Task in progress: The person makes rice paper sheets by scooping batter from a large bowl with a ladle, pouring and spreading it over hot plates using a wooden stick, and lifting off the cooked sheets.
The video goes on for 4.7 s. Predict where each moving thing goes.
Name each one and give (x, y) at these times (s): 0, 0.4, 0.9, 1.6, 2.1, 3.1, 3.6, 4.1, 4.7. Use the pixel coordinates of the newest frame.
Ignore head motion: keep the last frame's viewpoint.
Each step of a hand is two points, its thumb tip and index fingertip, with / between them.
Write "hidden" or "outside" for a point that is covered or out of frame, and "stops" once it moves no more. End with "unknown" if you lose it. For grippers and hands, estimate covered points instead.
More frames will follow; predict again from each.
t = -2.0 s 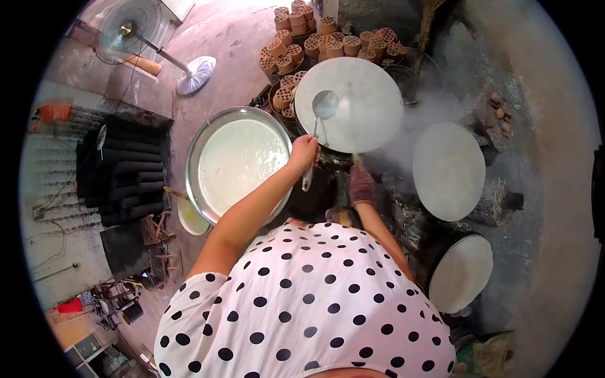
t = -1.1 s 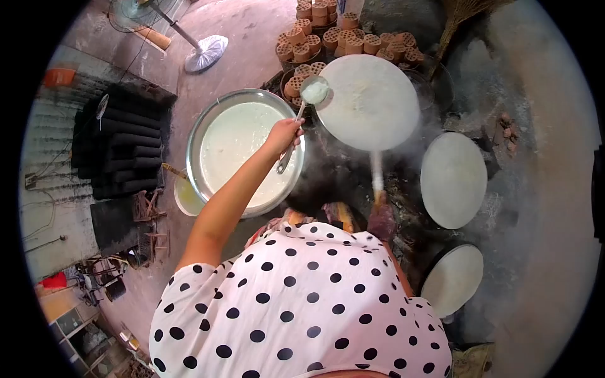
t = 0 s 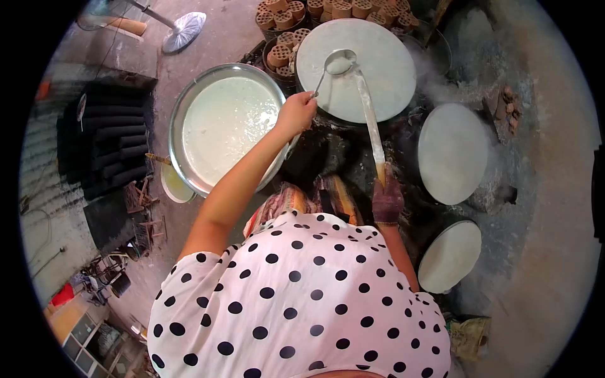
metal ladle: (320, 83) (321, 81) (327, 139) (443, 270) (434, 245) (408, 281) (363, 337) (345, 316) (212, 145)
flat wooden stick: (371, 126) (363, 125) (314, 186) (460, 307) (492, 284) outside (308, 370) (321, 369) (253, 154)
round rice paper sheet: (450, 256) (450, 256) (450, 256) (450, 256) (457, 270) outside (295, 369) stops
left hand: (315, 100)/(320, 98) (314, 97)/(321, 93) (303, 150)/(319, 148) (423, 283)/(426, 276) (420, 259)/(422, 252) (398, 280)/(398, 276) (354, 338)/(356, 334) (327, 316)/(334, 315) (209, 157)/(215, 157)
right hand: (378, 180)/(385, 166) (375, 177)/(384, 163) (337, 225)/(344, 213) (442, 307)/(435, 308) (467, 299)/(464, 301) outside (286, 368)/(284, 368) (303, 363)/(305, 363) (272, 189)/(277, 174)

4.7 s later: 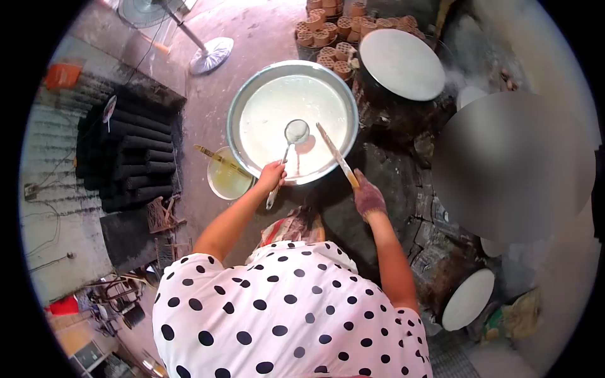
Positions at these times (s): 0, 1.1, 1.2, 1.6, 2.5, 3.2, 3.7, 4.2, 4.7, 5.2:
metal ladle: (286, 154) (295, 3) outside (305, 81) (521, 232) (519, 226) (541, 185) (503, 166) (507, 178) (505, 184)
flat wooden stick: (337, 156) (347, 42) (360, 16) (365, 111) (485, 279) (501, 260) (496, 243) (501, 237) (510, 237) (509, 232)
left hand: (284, 166)/(289, 166) (297, 18)/(307, 16) outside (298, 82)/(309, 85) (515, 234)/(515, 235) (515, 223)/(516, 222) (534, 185)/(535, 184) (497, 166)/(497, 169) (501, 180)/(500, 182) (498, 189)/(498, 189)
right hand: (359, 185)/(360, 173) (368, 104)/(370, 78) (386, 88)/(385, 63) (383, 146)/(388, 137) (463, 295)/(470, 294) (485, 264)/(487, 266) (488, 242)/(487, 243) (489, 238)/(488, 239) (497, 244)/(496, 246) (499, 241)/(498, 241)

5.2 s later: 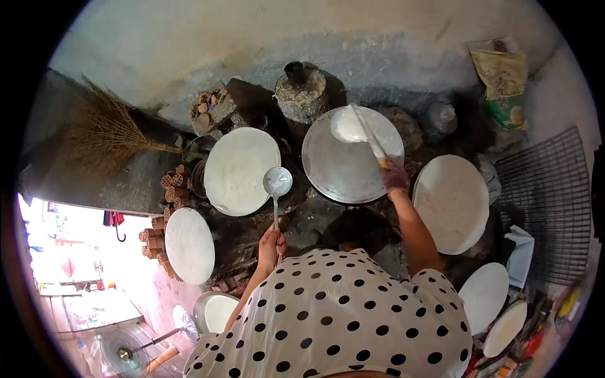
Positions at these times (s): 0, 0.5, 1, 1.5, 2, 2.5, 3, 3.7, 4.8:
metal ladle: (276, 209) (282, 216) (282, 216) (275, 219) (281, 229) (278, 253) (278, 249) (250, 266) (278, 242)
flat wooden stick: (372, 141) (363, 141) (343, 148) (361, 141) (348, 148) (354, 162) (387, 171) (315, 189) (364, 187)
left hand: (277, 230)/(281, 220) (283, 235)/(288, 225) (283, 234)/(287, 224) (278, 236)/(282, 228) (283, 244)/(286, 236) (284, 269)/(286, 261) (280, 262)/(285, 258) (251, 281)/(256, 273) (275, 258)/(282, 251)
right hand: (379, 166)/(382, 159) (377, 167)/(382, 156) (372, 170)/(371, 158) (383, 163)/(380, 151) (380, 159)/(378, 148) (392, 157)/(381, 148) (416, 181)/(410, 172) (321, 209)/(321, 214) (373, 215)/(372, 218)

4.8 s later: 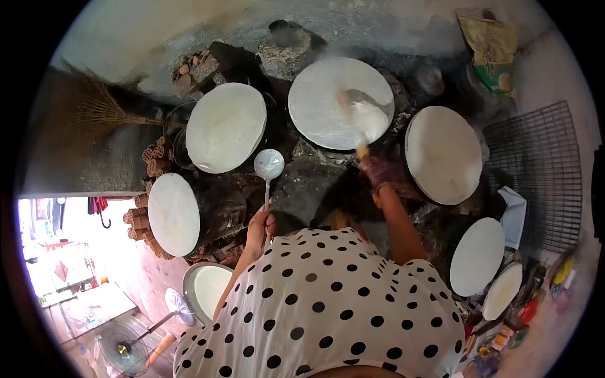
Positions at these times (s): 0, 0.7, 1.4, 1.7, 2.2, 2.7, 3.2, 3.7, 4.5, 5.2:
metal ladle: (268, 192) (271, 182) (282, 174) (310, 123) (304, 124) (273, 188) (234, 233) (203, 271) (316, 248) (413, 268)
flat wooden stick: (356, 134) (385, 118) (379, 111) (383, 129) (356, 122) (369, 139) (288, 108) (174, 173) (584, 256) (483, 339)
round rice paper sheet: (226, 128) (226, 128) (226, 128) (226, 128) (226, 128) (226, 128) (226, 128) (226, 128) (548, 177) (496, 294)
left hand: (265, 209)/(272, 202) (269, 201)/(276, 194) (280, 187)/(287, 181) (312, 135)/(317, 132) (300, 134)/(310, 130) (269, 197)/(279, 192) (237, 257)/(241, 243) (212, 284)/(214, 275) (310, 264)/(318, 254) (403, 281)/(407, 274)
right hand: (367, 163)/(366, 167) (373, 150)/(380, 142) (378, 138)/(380, 131) (377, 166)/(383, 155) (358, 149)/(362, 140) (371, 167)/(378, 157) (301, 140)/(304, 133) (196, 167)/(201, 160) (572, 243)/(569, 236) (490, 318)/(488, 315)

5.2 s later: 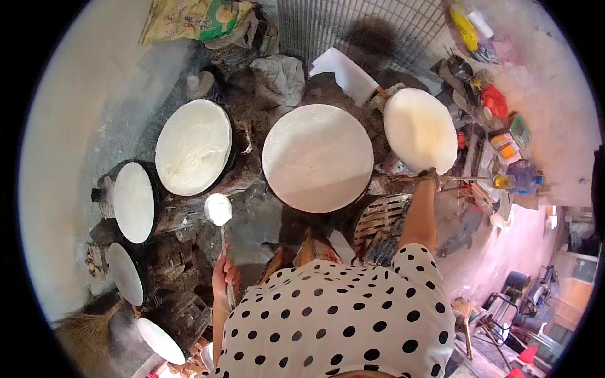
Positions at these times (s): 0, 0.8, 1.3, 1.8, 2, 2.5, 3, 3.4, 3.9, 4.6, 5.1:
metal ladle: (223, 238) (197, 325) (235, 358) (229, 351) (216, 372) outside (168, 350) (117, 290) (112, 256) (117, 305) (127, 312)
flat wooden stick: (458, 179) (168, 223) (207, 350) (222, 342) (211, 363) outside (165, 327) (127, 266) (115, 238) (113, 257) (111, 259)
left hand: (221, 256)/(228, 246) (202, 330)/(196, 323) (238, 358)/(237, 356) (230, 349)/(230, 349) (216, 371)/(215, 370) outside (170, 353)/(167, 348) (115, 290)/(114, 287) (111, 257)/(113, 255) (122, 307)/(121, 307) (132, 315)/(132, 311)
right hand: (437, 156)/(433, 156) (188, 228)/(195, 222) (202, 341)/(201, 337) (222, 336)/(220, 332) (214, 360)/(212, 356) (182, 374)/(180, 372) (174, 317)/(164, 318) (141, 259)/(132, 254) (124, 237)/(120, 230) (119, 265)/(122, 263) (117, 265)/(119, 261)

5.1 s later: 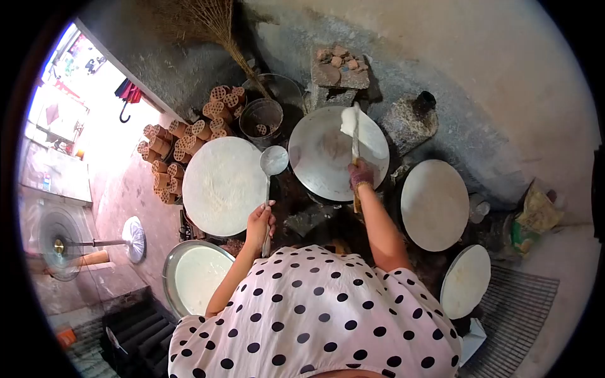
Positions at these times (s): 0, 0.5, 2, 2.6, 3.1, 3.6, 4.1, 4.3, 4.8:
metal ladle: (268, 189) (280, 198) (228, 299) (231, 308) (244, 321) (238, 327) (222, 315) (216, 320) (210, 324)
flat wooden stick: (355, 146) (355, 142) (337, 148) (349, 138) (337, 158) (356, 181) (314, 192) (346, 201) (350, 205)
left hand: (269, 207)/(275, 203) (282, 215)/(288, 210) (239, 297)/(245, 296) (242, 306)/(245, 303) (255, 320)/(260, 320) (247, 327)/(253, 327) (230, 319)/(237, 318) (224, 324)/(232, 324) (217, 326)/(223, 325)
right hand: (350, 165)/(352, 163) (358, 163)/(361, 159) (359, 168)/(356, 157) (369, 157)/(366, 148) (370, 164)/(364, 154) (399, 184)/(391, 174) (315, 211)/(322, 215) (335, 221)/(335, 224) (352, 226)/(352, 232)

